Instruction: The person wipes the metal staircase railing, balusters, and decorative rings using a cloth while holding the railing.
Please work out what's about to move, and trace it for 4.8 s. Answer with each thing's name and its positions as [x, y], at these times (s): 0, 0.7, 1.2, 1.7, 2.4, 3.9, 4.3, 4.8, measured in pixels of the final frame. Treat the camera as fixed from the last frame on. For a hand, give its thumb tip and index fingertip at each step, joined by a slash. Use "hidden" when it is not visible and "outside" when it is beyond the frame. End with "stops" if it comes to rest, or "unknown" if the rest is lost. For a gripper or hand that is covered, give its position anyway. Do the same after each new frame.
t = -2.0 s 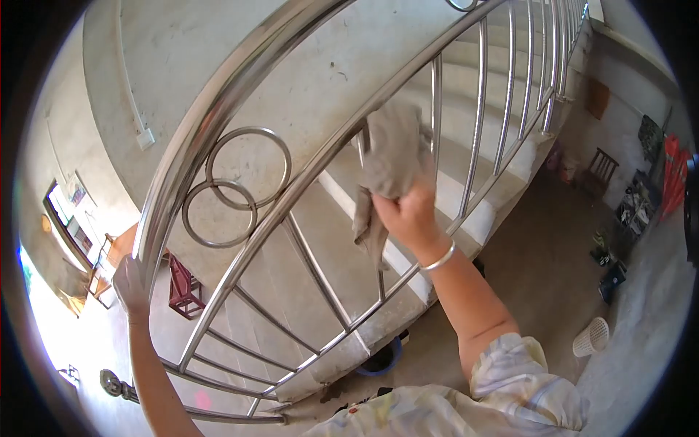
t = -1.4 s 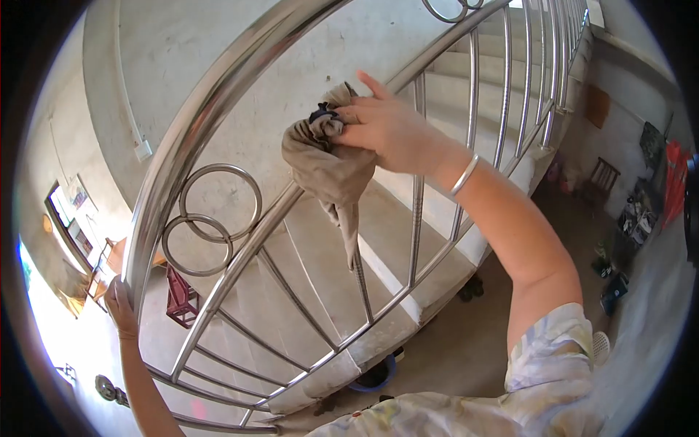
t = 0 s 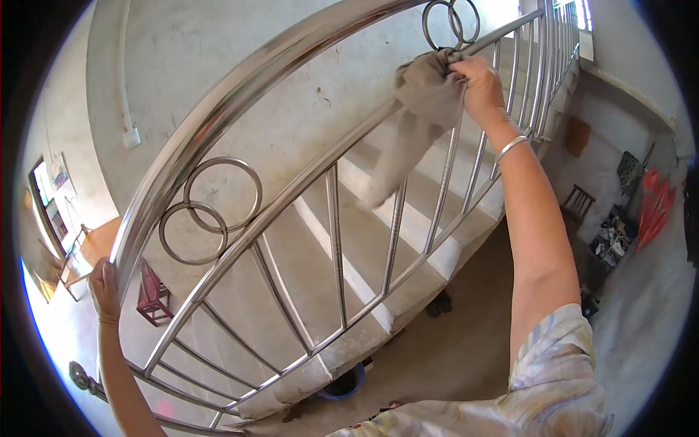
gray-brown cleaning cloth: [424, 104] [435, 102] [463, 101] [424, 240] [438, 171] [458, 252] [414, 282] [467, 214]
left hand: [106, 263]/[113, 268] [341, 184]/[317, 158] [334, 186]/[313, 159] [333, 182]/[316, 155] stops
right hand: [459, 78]/[449, 67] [461, 78]/[458, 74] [471, 68]/[467, 64] [427, 228]/[421, 223] [437, 153]/[437, 143] [474, 230]/[465, 227] [418, 264]/[412, 264] [467, 203]/[468, 193]

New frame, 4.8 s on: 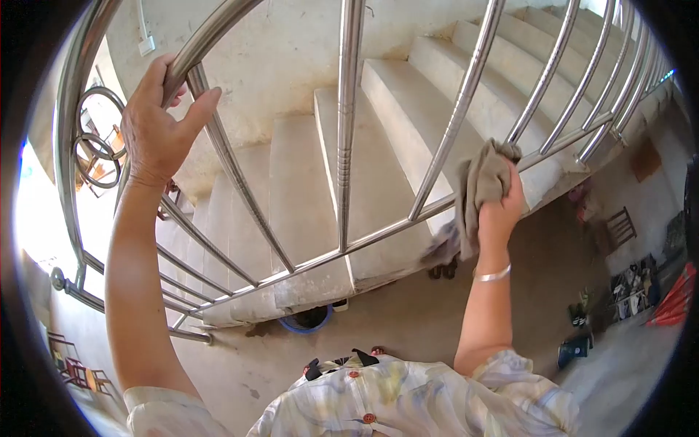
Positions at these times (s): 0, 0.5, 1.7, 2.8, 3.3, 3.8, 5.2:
gray-brown cleaning cloth: [481, 191] [428, 235] [362, 255] [533, 101] [518, 139] [520, 130] [503, 157]
right hand: [487, 175]/[493, 160] [427, 232]/[430, 222] [361, 249]/[360, 236] [541, 75]/[574, 72] [518, 126]/[540, 116] [513, 118]/[542, 108] [506, 139]/[531, 123]

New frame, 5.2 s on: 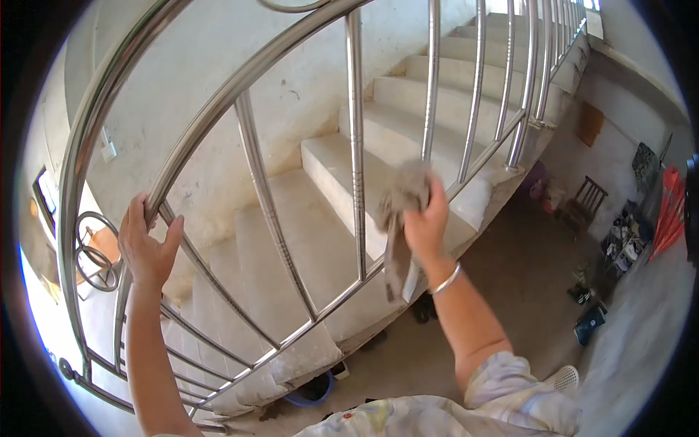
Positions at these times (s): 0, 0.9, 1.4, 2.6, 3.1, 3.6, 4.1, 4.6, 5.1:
gray-brown cleaning cloth: [402, 208] [424, 202] outside [476, 138] [464, 173] [499, 61] [503, 17] [505, 78] [509, 144]
left hand: [175, 219]/[146, 194] [161, 226]/[138, 196] [161, 216]/[140, 199] [161, 206]/[143, 202] [170, 205]/[146, 184] [267, 46]/[244, 50] [257, 55]/[236, 51] [225, 65]/[204, 55] [242, 59]/[216, 52]
right hand: [400, 193]/[419, 169] [421, 220]/[417, 214] outside [473, 121]/[487, 97] [463, 174]/[477, 145] [501, 45]/[512, 28] outside [503, 60]/[520, 50] [525, 130]/[532, 125]

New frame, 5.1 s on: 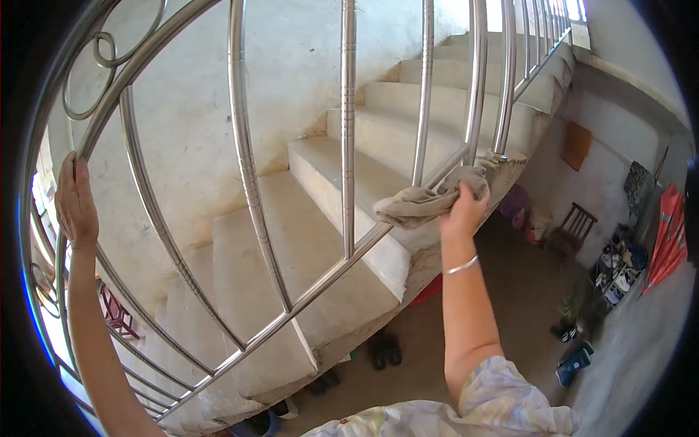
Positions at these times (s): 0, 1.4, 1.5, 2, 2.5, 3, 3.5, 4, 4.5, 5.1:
gray-brown cleaning cloth: [431, 199] [415, 215] [423, 220] [384, 251] [399, 231] [360, 279] [367, 255] [360, 275] [339, 303] [338, 272]
right hand: [457, 177]/[471, 167] [427, 178]/[421, 177] [438, 167]/[433, 167] [388, 223]/[388, 216] [393, 228]/[403, 197] [362, 287]/[358, 265] [355, 277]/[352, 253] [364, 254]/[367, 250] [342, 284]/[345, 267] [340, 284]/[332, 256]

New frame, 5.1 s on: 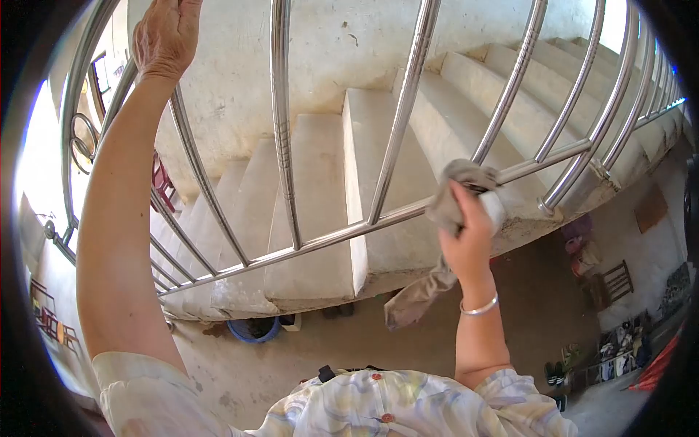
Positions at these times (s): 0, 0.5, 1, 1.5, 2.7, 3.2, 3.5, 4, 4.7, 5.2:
gray-brown cleaning cloth: [452, 202] [451, 202] [531, 128] [486, 169] [526, 10] [506, 91] [508, 142] [400, 10] outside [383, 189]
right hand: [447, 215]/[455, 183] [455, 212]/[463, 175] [528, 136]/[578, 110] [463, 168]/[482, 146] outside [506, 91]/[514, 52] [521, 133]/[518, 83] [417, 0]/outside outside [382, 218]/[372, 179]

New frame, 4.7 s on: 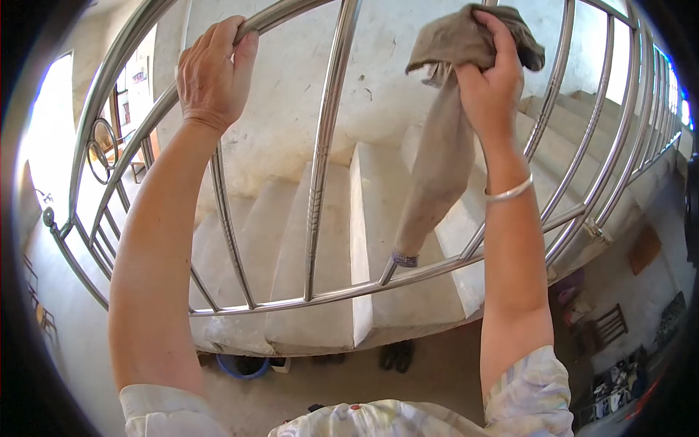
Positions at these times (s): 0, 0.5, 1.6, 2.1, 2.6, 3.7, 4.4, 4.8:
gray-brown cleaning cloth: [453, 87] [399, 254] [391, 263] [338, 116] [307, 288] [317, 285] [210, 239] [248, 310]
left hand: [252, 35]/[243, 21] [250, 40]/[220, 1] [254, 434]/[250, 429] [247, 417]/[245, 415] outside/[248, 431] outside outside [224, 336]/[237, 331]
right hand: [468, 62]/[478, 19] [395, 279]/[390, 245] [391, 276]/[387, 251] [356, 109]/[383, 28] [309, 277]/[308, 261] [319, 291]/[317, 284] [210, 224]/[216, 215] [239, 320]/[238, 309]

